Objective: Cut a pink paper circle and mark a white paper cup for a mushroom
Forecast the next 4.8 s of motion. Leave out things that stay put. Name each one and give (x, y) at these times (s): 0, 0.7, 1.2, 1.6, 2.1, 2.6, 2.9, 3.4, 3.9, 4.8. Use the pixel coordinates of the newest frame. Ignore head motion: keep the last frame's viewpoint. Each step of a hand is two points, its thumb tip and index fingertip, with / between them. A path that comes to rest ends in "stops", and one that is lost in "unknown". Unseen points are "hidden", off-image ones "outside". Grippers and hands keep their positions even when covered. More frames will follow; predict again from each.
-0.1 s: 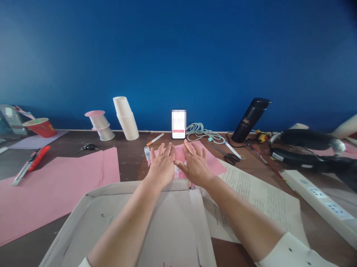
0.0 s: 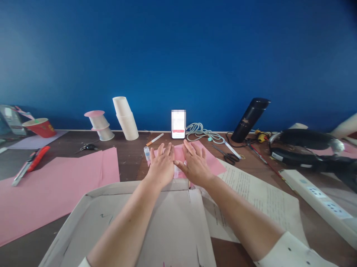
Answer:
white cup mushroom with pink cap: (178, 160) (178, 160) (179, 161) (180, 161) (178, 160) (178, 159) (178, 158) (178, 157) (178, 158) (178, 148)
left hand: (170, 160)/(175, 147) (165, 151)/(167, 138) (172, 152)/(167, 142) (172, 152)/(166, 142) (177, 153)/(169, 141) (177, 155)/(171, 145) (177, 155)/(171, 144) (179, 155)/(172, 145) (181, 159)/(169, 143) (173, 153)/(165, 128)

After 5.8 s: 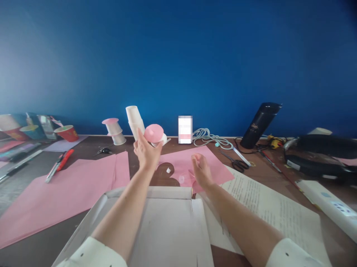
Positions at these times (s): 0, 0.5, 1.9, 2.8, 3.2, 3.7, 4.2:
white cup mushroom with pink cap: (155, 135) (120, 141) (126, 139) (128, 142) stops
small glue bottle: (155, 157) (155, 157) (155, 157) (155, 158) (157, 158) (142, 156) (143, 157)
left hand: (160, 142)/(139, 126) (128, 143)/(109, 137) (137, 143)/(114, 137) (158, 163)/(153, 157) (158, 162)/(155, 162) (145, 159)/(140, 160) (166, 171)/(164, 170)
right hand: (194, 158)/(192, 154) (192, 158)/(192, 155) (191, 158)/(191, 157) (191, 160)/(189, 156) (190, 161)/(188, 157) stops

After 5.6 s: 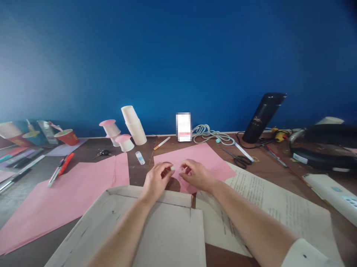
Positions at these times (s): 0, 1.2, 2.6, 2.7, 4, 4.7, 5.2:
translucent glue cap: (181, 170) (178, 171) (140, 168) stops
left hand: (172, 171)/(173, 167) (174, 173)/(177, 168) (140, 168)/(139, 171) (141, 168)/(138, 170) (123, 156)/(123, 160) (132, 110)/(118, 109) (134, 104)/(122, 106)
right hand: (182, 173)/(181, 170) (178, 172)/(172, 166) (183, 167)/(177, 161) (184, 166)/(178, 160) (193, 159)/(189, 155) (187, 164)/(183, 164) (188, 163)/(183, 163)

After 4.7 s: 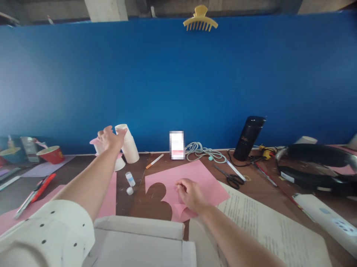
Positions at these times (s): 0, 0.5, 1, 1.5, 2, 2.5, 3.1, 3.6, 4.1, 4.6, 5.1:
white paper cup: (123, 132) (122, 128) (118, 115) (157, 163) (166, 176) (154, 170) (156, 175) (163, 181) stops
left hand: (126, 130)/(111, 128) (129, 123)/(117, 125) (117, 109)/(111, 109) (146, 157)/(149, 154) (160, 175)/(163, 167) (151, 171)/(147, 163) (161, 179)/(152, 168) (167, 182)/(161, 172) stops
right hand: (180, 186)/(175, 186) (180, 185)/(175, 185) (180, 185)/(175, 186) (181, 185)/(175, 185) (174, 187)/(172, 184) (179, 184)/(175, 183) (181, 186)/(180, 182) (179, 185)/(178, 182) (182, 211)/(177, 211) (190, 220)/(178, 216) (190, 222)/(179, 219)

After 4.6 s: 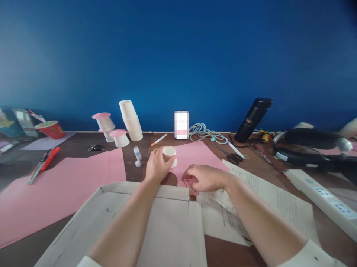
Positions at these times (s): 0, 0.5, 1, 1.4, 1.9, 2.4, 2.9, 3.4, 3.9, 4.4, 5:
pink paper scrap: (191, 187) (193, 190) (205, 192) (214, 187) hidden hidden hidden hidden hidden hidden hidden
pink paper scrap: hidden hidden hidden hidden hidden hidden hidden (185, 170) (208, 186) (241, 186) (241, 186)
left hand: (174, 156)/(168, 148) (173, 156)/(168, 148) (173, 156)/(168, 148) (174, 156)/(168, 148) (174, 156)/(168, 148) (175, 156)/(167, 148) (174, 156)/(167, 147) (174, 156)/(167, 147) (175, 156)/(168, 148) (174, 156)/(168, 148) (170, 151)/(162, 141)
right hand: (196, 186)/(186, 183) (196, 188)/(185, 186) (202, 186)/(197, 190) (187, 163)/(182, 160) (188, 168)/(180, 168) (186, 164)/(179, 160) (182, 164)/(180, 162) (181, 163)/(179, 160) (187, 162)/(184, 159) (200, 181)/(193, 180) (188, 188)/(185, 166)

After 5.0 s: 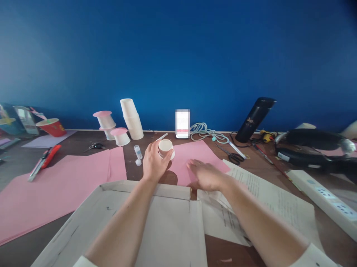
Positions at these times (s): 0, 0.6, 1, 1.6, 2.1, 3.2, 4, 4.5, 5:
white paper cup: (166, 149) (163, 147) (173, 152) (179, 161) stops
left hand: (171, 150)/(162, 140) (169, 148)/(159, 137) (175, 152)/(167, 141) (183, 162)/(177, 152) (185, 163)/(178, 153) (185, 165)/(178, 155) stops
right hand: (189, 187)/(185, 165) (182, 160)/(184, 153) (188, 158)/(185, 153) (192, 158)/(187, 155) (192, 159)/(187, 157) (202, 146)/(197, 144) (259, 135)/(260, 134) (230, 149)/(236, 148) (232, 150)/(235, 151)

